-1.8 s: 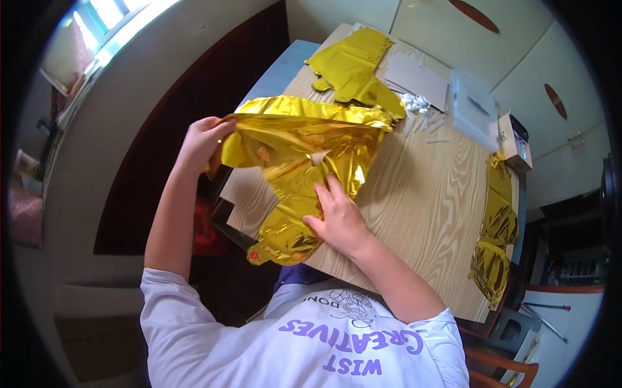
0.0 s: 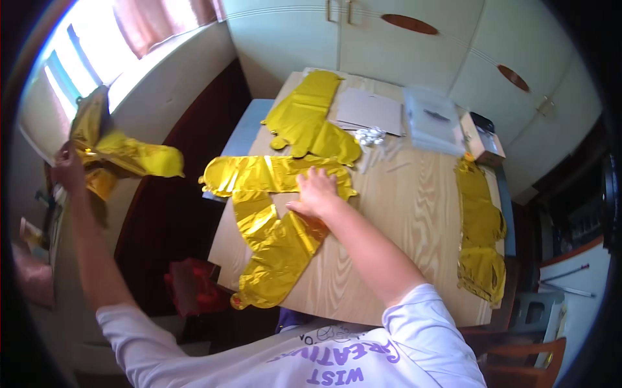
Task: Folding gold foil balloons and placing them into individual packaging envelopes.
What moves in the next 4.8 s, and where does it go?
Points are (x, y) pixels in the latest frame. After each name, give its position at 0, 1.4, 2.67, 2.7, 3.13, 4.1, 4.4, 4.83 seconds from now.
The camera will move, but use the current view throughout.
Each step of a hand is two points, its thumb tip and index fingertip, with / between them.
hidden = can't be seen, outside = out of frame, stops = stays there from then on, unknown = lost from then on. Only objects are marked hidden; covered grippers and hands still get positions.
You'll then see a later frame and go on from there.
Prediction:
gold foil letter A balloon: (109, 155) (382, 243) (374, 262) stops
gold foil letter E balloon: (480, 228) (480, 228) (544, 276) (548, 284) (545, 281) (419, 235) (417, 237) (417, 241)
left hand: (56, 152)/(53, 153) (390, 257)/(396, 226) (465, 233)/(466, 204) (465, 233)/(466, 205) (466, 210)/(464, 191) (382, 259)/(387, 234) (320, 169)/(322, 156) (303, 153)/(303, 152)
right hand: (278, 210)/(290, 179) (461, 213)/(466, 210) (559, 260)/(555, 249) (561, 264)/(557, 254) (527, 240)/(523, 240) (412, 206)/(419, 191) (418, 204)/(422, 195) (462, 198)/(455, 195)

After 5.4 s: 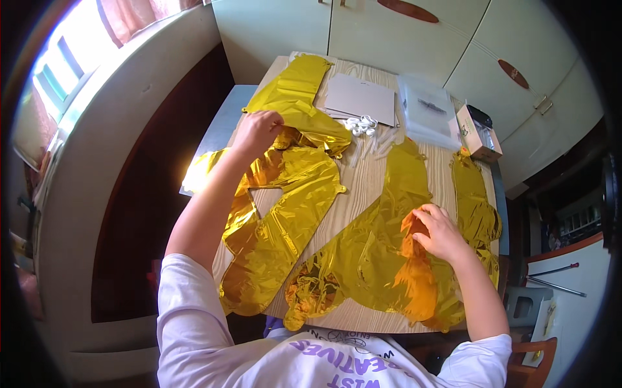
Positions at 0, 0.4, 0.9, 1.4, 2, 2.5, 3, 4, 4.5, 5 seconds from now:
gold foil letter E balloon: (403, 238) (441, 251) stops
gold foil letter L balloon: (294, 102) (291, 107) (290, 102) (293, 94) (257, 67) (193, 79) (340, 180) (408, 248) (403, 254) (402, 256)
left hand: (277, 126)/(277, 124) (275, 150)/(281, 147) (281, 136)/(277, 133) (289, 129)/(297, 106) (218, 78)/(220, 82) (173, 84)/(175, 80) (346, 213)/(358, 174) (362, 296)/(373, 274) (365, 276)/(378, 248) (371, 284)/(384, 263)
right hand: (417, 237)/(417, 212) (375, 197)/(375, 181) (306, 166)/(305, 161) (300, 154)/(299, 141) (296, 145)/(306, 129) (303, 137)/(319, 107) (387, 191)/(384, 182) (425, 310)/(421, 300) (418, 314)/(415, 305) (415, 320)/(412, 310)

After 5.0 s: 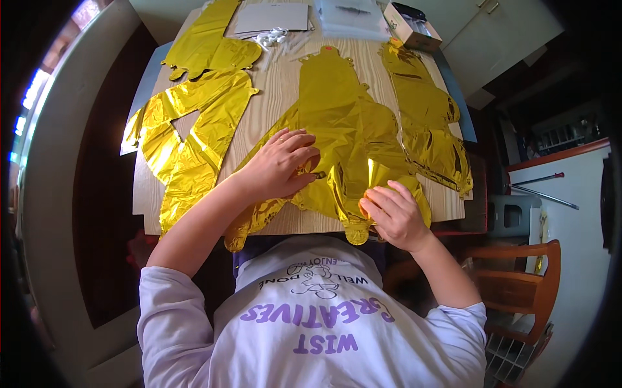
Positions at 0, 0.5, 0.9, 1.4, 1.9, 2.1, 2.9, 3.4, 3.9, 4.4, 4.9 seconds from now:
left hand: (308, 178)/(316, 152) (318, 186)/(328, 160) (319, 186)/(329, 160) (318, 188)/(329, 161) (316, 189)/(329, 162) (314, 190)/(327, 164) (321, 183)/(334, 158) (333, 186)/(347, 165) (335, 190)/(350, 173) (330, 194)/(348, 171) (323, 197)/(343, 170)
right hand: (374, 214)/(365, 201) (401, 205)/(407, 175) (393, 201)/(406, 181) (393, 199)/(404, 187) (393, 197)/(401, 189) (393, 206)/(398, 205) (402, 200)/(403, 201) (405, 198)/(405, 197) (396, 189)/(394, 188) (376, 198)/(378, 186) (364, 204)/(368, 178)

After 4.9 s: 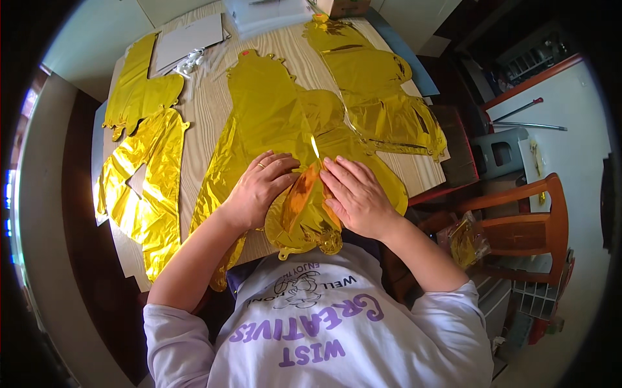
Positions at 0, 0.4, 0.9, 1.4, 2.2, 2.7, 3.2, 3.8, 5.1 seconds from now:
gold foil letter E balloon: (326, 112) (326, 112) (326, 112) (326, 112) (319, 111) (292, 117) (288, 122) (287, 119) (283, 139)
gold foil letter L balloon: (278, 144) (277, 140) (281, 145) (279, 138) (280, 137) (278, 144) (282, 149) (281, 144) (281, 166)
left hand: (285, 208)/(297, 174) (303, 179)/(316, 162) (309, 185)/(321, 167) (305, 175)/(314, 155) (285, 156)/(288, 140) (287, 155)/(289, 139) (275, 125)/(277, 111) (252, 105)/(256, 87) (268, 156)/(265, 131)
right hand: (329, 202)/(325, 174) (329, 204)/(323, 173) (343, 233)/(335, 208) (345, 234)/(335, 221) (319, 103)/(329, 95) (313, 117)/(307, 104) (307, 129)/(299, 112) (308, 131)/(301, 111) (308, 137)/(298, 117)

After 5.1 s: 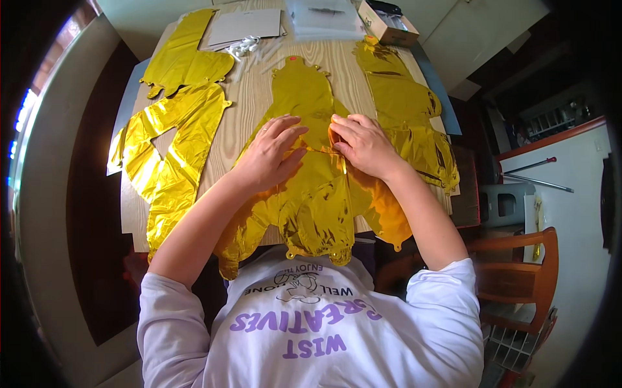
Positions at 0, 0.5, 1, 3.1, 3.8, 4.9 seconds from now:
gold foil letter A balloon: (262, 199) (262, 199) (262, 199) (297, 183) (292, 190) (304, 178)
gold foil letter E balloon: (318, 141) (322, 150) (329, 151) hidden hidden hidden
gold foil letter L balloon: (309, 165) (311, 171) (313, 169) (302, 139) (304, 146) (307, 92)
left hand: (301, 152)/(304, 129) (314, 165)/(318, 136) (325, 194)/(326, 148) (276, 161)/(279, 140) (278, 159)/(282, 138) (318, 133)/(335, 115)
right hand: (338, 145)/(334, 125) (338, 151)/(334, 131) (338, 152)/(334, 130) (330, 161)/(335, 131) (330, 164)/(335, 131) (327, 167)/(331, 133)

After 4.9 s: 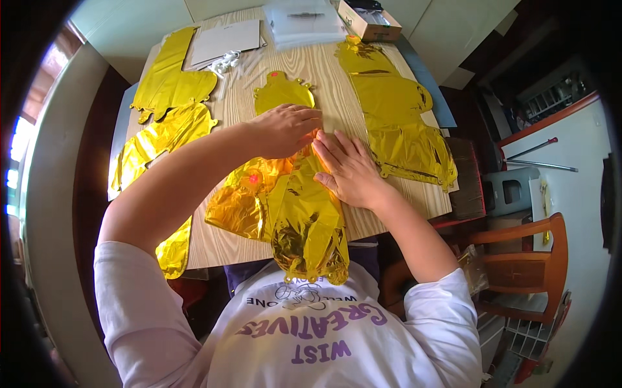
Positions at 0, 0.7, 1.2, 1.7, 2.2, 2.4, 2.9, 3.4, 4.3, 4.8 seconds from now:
gold foil letter A balloon: (287, 194) (287, 190) (283, 193) (282, 187) (291, 186) (293, 185) (298, 184) (298, 184) (301, 180) (301, 178)
gold foil letter L balloon: (289, 102) (283, 103) (285, 112) (280, 116) (280, 114) stops
left hand: (305, 142)/(320, 122) (311, 137)/(324, 120) (268, 156)/(262, 118) (227, 212)/(226, 203) (263, 209)/(275, 189) (249, 201)/(243, 174) (293, 208)/(295, 174) (266, 193)/(266, 164) (266, 176)/(263, 146) (262, 144)/(260, 118)
right hand: (317, 176)/(318, 140) (334, 236)/(332, 192) (320, 190)/(318, 159) (319, 189)/(316, 158) (319, 190)/(316, 159) (319, 191)/(316, 160) (321, 190)/(317, 159) (304, 206)/(297, 181) (282, 254)/(269, 230) (282, 258)/(272, 232)

